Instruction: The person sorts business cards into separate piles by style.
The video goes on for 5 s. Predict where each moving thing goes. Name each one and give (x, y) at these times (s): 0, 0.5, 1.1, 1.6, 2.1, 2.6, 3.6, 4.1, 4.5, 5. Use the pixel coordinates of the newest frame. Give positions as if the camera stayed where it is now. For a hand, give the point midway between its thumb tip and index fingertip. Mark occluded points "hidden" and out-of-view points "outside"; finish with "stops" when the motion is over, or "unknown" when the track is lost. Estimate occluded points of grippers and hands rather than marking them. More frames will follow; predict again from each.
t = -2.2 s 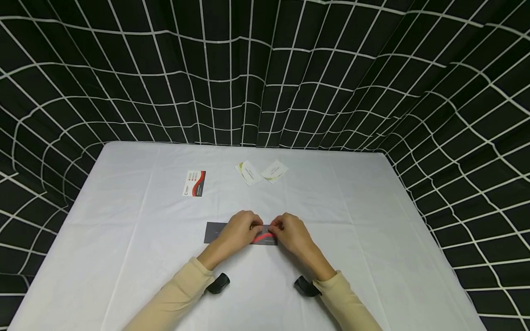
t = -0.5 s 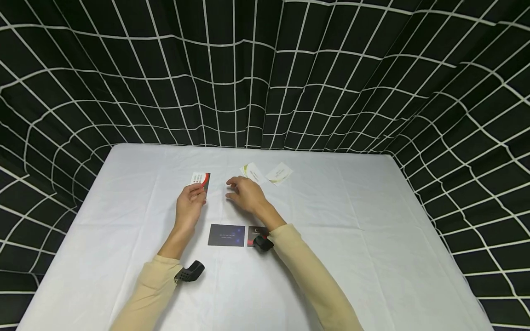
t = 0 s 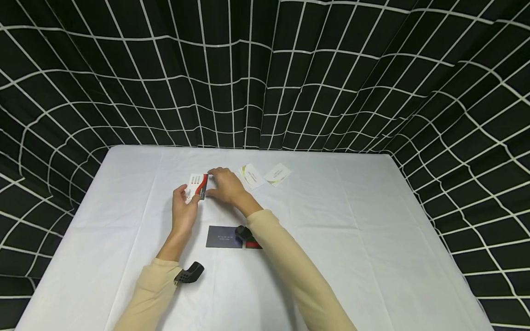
white business card with red and gray wave: (197, 187) (196, 185) (195, 186) (196, 184) (198, 184) (200, 184) (217, 189) (236, 200) (249, 214) (259, 229)
left hand: (196, 191) (194, 190) (193, 190) (193, 189) (191, 192) (194, 192) (210, 190) (228, 199) (240, 212) (250, 224)
right hand: (212, 183) (205, 181) (204, 182) (204, 183) (209, 176) (212, 176) (236, 188) (256, 199) (269, 215) (279, 232)

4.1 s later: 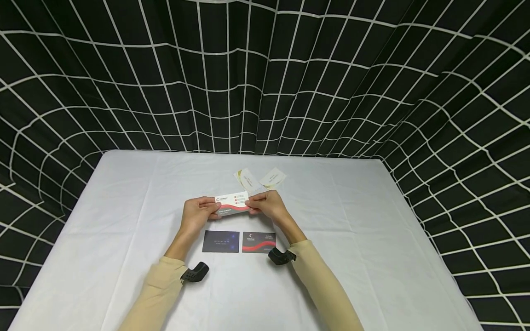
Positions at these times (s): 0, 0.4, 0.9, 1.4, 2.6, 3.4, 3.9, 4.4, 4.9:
white business card with red and gray wave: (232, 203) (245, 218) (255, 232) (260, 238) (261, 237) (261, 237) (260, 238) stops
left hand: (224, 203) (236, 215) (246, 228) (251, 236) (250, 238) (250, 237) (249, 231) (244, 210) (242, 187)
right hand: (252, 202) (265, 218) (275, 235) (279, 245) (279, 247) (279, 247) (279, 238) (265, 216) (261, 195)

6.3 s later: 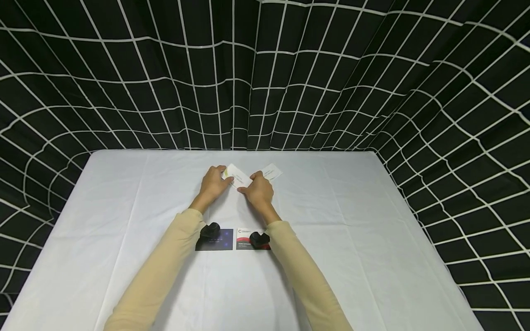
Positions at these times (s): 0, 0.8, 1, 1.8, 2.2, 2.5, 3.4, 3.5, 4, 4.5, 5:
white business card with yellow-green curve: (237, 177) (241, 186) (245, 189) (263, 210) (276, 224) (285, 234) (289, 237) stops
left hand: (233, 173) (238, 180) (240, 182) (258, 203) (271, 217) (278, 226) stops
right hand: (250, 184) (257, 185) (261, 187) (280, 201) (293, 215) (302, 227) (307, 231) stops

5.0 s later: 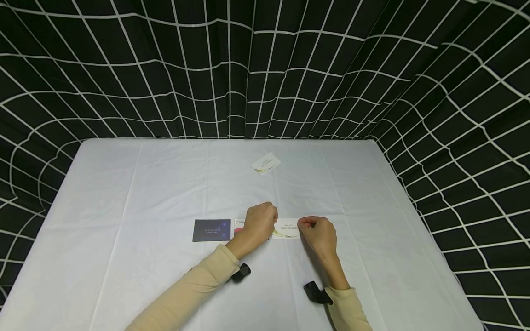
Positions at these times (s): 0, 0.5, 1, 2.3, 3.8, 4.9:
white business card with yellow-green curve: (266, 163) (266, 163) (266, 163) (265, 164) (271, 173) (280, 189)
left hand: (280, 219) (285, 212) (274, 188) (250, 167) (262, 170) (273, 184)
right hand: (305, 224) (301, 216) (292, 200) (277, 160) (288, 171) (300, 194)

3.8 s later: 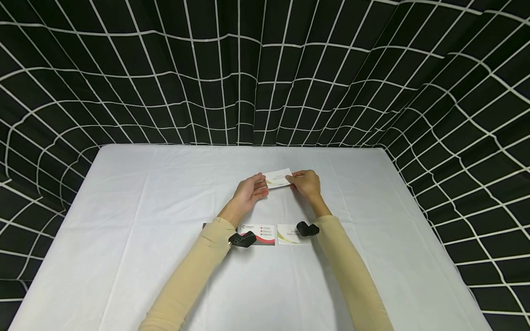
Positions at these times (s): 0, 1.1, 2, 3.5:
white business card with yellow-green curve: (278, 178) (286, 195) (295, 228) (294, 232)
left hand: (269, 176) (280, 189) (287, 219) (286, 225)
right hand: (294, 177) (306, 200) (315, 232) (315, 236)

